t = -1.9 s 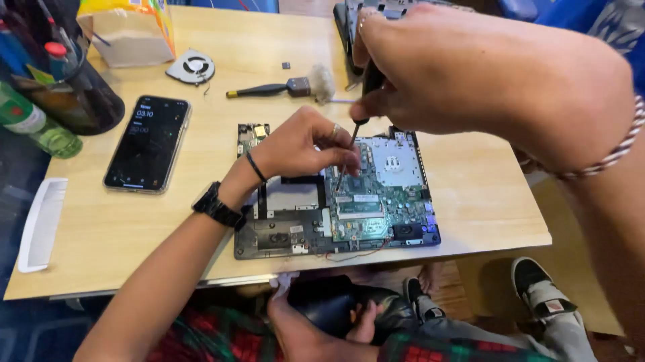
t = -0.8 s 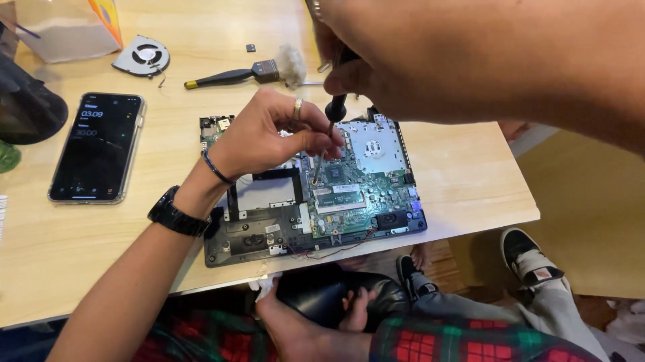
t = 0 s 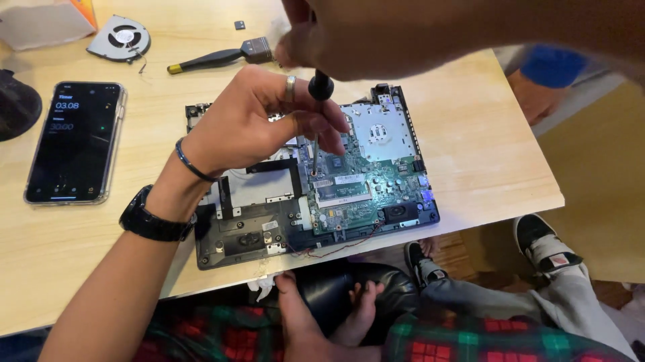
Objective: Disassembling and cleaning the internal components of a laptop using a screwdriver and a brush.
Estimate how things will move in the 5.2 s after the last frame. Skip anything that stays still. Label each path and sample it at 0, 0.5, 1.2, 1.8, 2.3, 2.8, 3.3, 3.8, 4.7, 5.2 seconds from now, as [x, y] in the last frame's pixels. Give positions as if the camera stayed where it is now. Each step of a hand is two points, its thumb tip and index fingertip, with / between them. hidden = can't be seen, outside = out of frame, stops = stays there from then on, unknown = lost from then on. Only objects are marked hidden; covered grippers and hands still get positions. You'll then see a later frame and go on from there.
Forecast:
black-handled screwdriver: [321, 90] [330, 93] [328, 55] [302, 16] [311, 57] [331, 76] [291, 47] [198, 6] outside outside
left hand: [322, 117]/[343, 131] [335, 125]/[349, 141] [328, 138]/[319, 156] [325, 138]/[325, 150] [317, 136]/[322, 169] [329, 123]/[318, 149] [301, 117]/[304, 139] [193, 5]/[208, 17] outside/[172, 16] [175, 16]/[180, 57]
right hand: [307, 304]/[304, 293] [359, 273]/[351, 266] [323, 78]/[318, 42] [284, 31]/[321, 9] [267, 63]/[323, 20] [342, 37]/outside [289, 99]/outside [376, 13]/outside unknown

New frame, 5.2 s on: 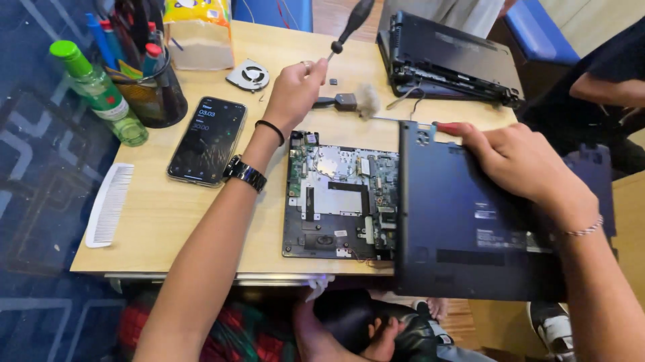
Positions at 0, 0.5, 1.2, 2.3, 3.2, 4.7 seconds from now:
black-handled screwdriver: [334, 51] [373, 121] [373, 124] [336, 78] [343, 96] [332, 70]
black laptop bottom cover: [494, 216] [556, 281] [571, 290] [363, 183] [382, 181] [409, 182]
left hand: [327, 63]/[318, 87] [363, 162]/[340, 134] [366, 161]/[338, 136] [341, 92]/[313, 105] [338, 104]/[316, 115] [330, 83]/[305, 100]
right hand: [463, 132]/[472, 165] [548, 212]/[542, 234] [565, 228]/[543, 251] [353, 118]/[358, 125] [408, 154]/[413, 140] [400, 255]/[407, 209]

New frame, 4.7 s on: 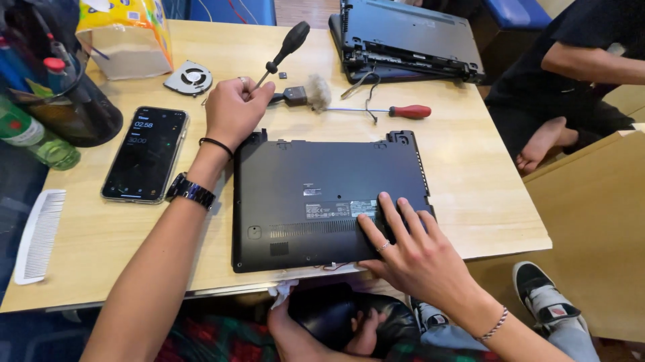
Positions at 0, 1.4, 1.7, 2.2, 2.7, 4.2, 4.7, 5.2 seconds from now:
black-handled screwdriver: [269, 70] [254, 49] [257, 47] [226, 40] [241, 39] [275, 97] stops
cleaning brush with yellow-tipped black handle: [286, 97] [286, 97] [286, 97] [286, 97] [422, 66] [377, 143] [357, 145] [422, 139]
black laptop bottom cover: [331, 203] [400, 32] [403, 33] [404, 56] stops
left hand: [271, 84]/[244, 106] [262, 69]/[249, 94] [264, 66]/[249, 93] [231, 53]/[229, 83] [244, 65]/[240, 88] [266, 114]/[256, 119] stops
right hand: [360, 264]/[362, 215] [415, 74]/[409, 50] [419, 85]/[422, 64] [274, 113]/[264, 81] [421, 46]/[427, 30] [399, 132]/[396, 130] [381, 132]/[379, 133] [437, 134]/[441, 134]

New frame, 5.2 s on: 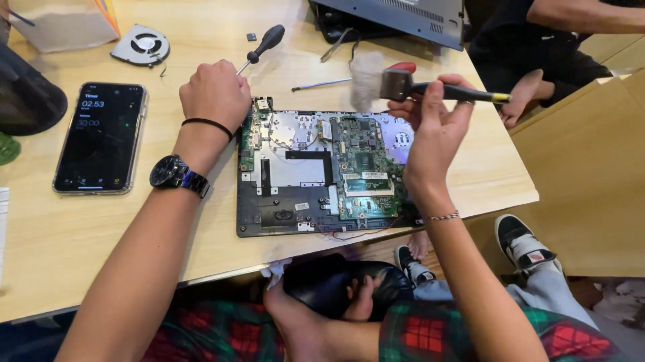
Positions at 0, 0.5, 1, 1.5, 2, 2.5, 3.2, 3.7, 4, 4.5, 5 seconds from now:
black-handled screwdriver: [251, 59] [245, 66] [248, 66] [249, 72] [247, 72] [248, 67] [247, 69] [248, 65] stops
cleaning brush with yellow-tipped black handle: [418, 88] [420, 86] [233, 147] [439, 108] [463, 131] [431, 133] [369, 96] [385, 176] [415, 189] [448, 190] [292, 205]
open laptop chassis with motherboard: [335, 169] [289, 183] [301, 177] [305, 180] [316, 171] [325, 165] [322, 176] [327, 169] [328, 170] [331, 168] [334, 167]
left hand: [237, 80]/[230, 91] [239, 85]/[229, 94] [238, 84]/[231, 92] [238, 90]/[232, 99] [236, 92]/[229, 104] [243, 92]/[231, 101] [243, 91]/[232, 98] [241, 89]/[233, 98] [241, 89]/[232, 97] stops
right hand: [433, 84]/[436, 85] [442, 69]/[446, 71] [241, 145]/[247, 137] [459, 92]/[465, 96] [470, 124]/[481, 124] [432, 140]/[436, 132] [373, 96]/[373, 91] [397, 176]/[396, 171] [408, 191]/[412, 184] [457, 183]/[461, 184] [306, 204]/[309, 196]

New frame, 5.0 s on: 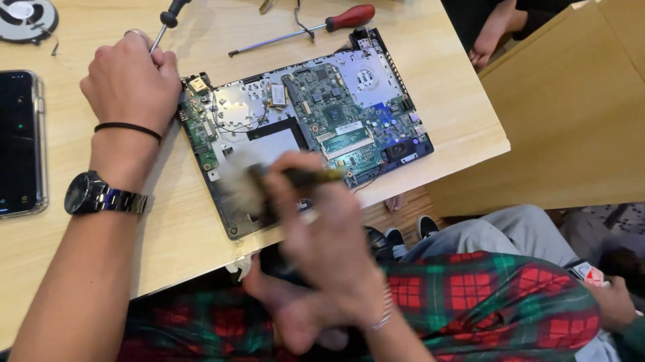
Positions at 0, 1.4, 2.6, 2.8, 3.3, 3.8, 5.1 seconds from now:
black-handled screwdriver: [167, 22] [159, 22] [146, 5] [287, 56] [297, 104] [332, 117] [317, 109]
cleaning brush with yellow-tipped black handle: [270, 183] [381, 183] [345, 150] [346, 148] [357, 146] [357, 167] [359, 160]
left hand: [160, 56]/[153, 67] [150, 57]/[144, 65] [170, 26]/[164, 44] [290, 121]/[270, 119] [304, 168]/[292, 156] [305, 174]/[303, 162] [301, 168]/[299, 152]
right hand: [286, 178]/[287, 169] [395, 182]/[401, 177] [321, 155]/[327, 166] [321, 152]/[326, 165] [331, 151]/[333, 162] [327, 171]/[328, 166] [325, 173]/[344, 183]

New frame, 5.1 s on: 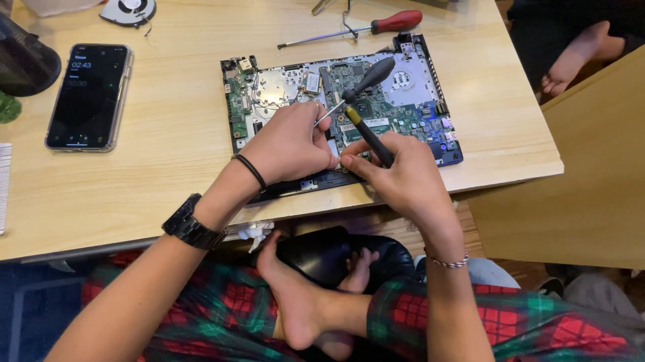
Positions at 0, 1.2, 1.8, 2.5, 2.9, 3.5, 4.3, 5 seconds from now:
black-handled screwdriver: [348, 98] [348, 100] [344, 102] [347, 99] [359, 96] [353, 95] [361, 105] [354, 65]
cleaning brush with yellow-tipped black handle: [378, 148] [382, 137] [390, 134] [395, 133] [394, 132] [397, 130] [463, 129] [379, 168]
left hand: [323, 151]/[325, 138] [340, 154]/[332, 149] [331, 158]/[325, 147] [332, 157]/[326, 143] [330, 150]/[331, 136] [331, 152]/[327, 139] [339, 155]/[335, 151] [334, 119]/[326, 104]
right hand: [342, 156]/[360, 168] [356, 151]/[357, 166] [360, 136]/[361, 158] [361, 133]/[369, 163] [362, 135]/[369, 164] [365, 127]/[367, 156] [451, 126]/[457, 123] [366, 159]/[367, 147]

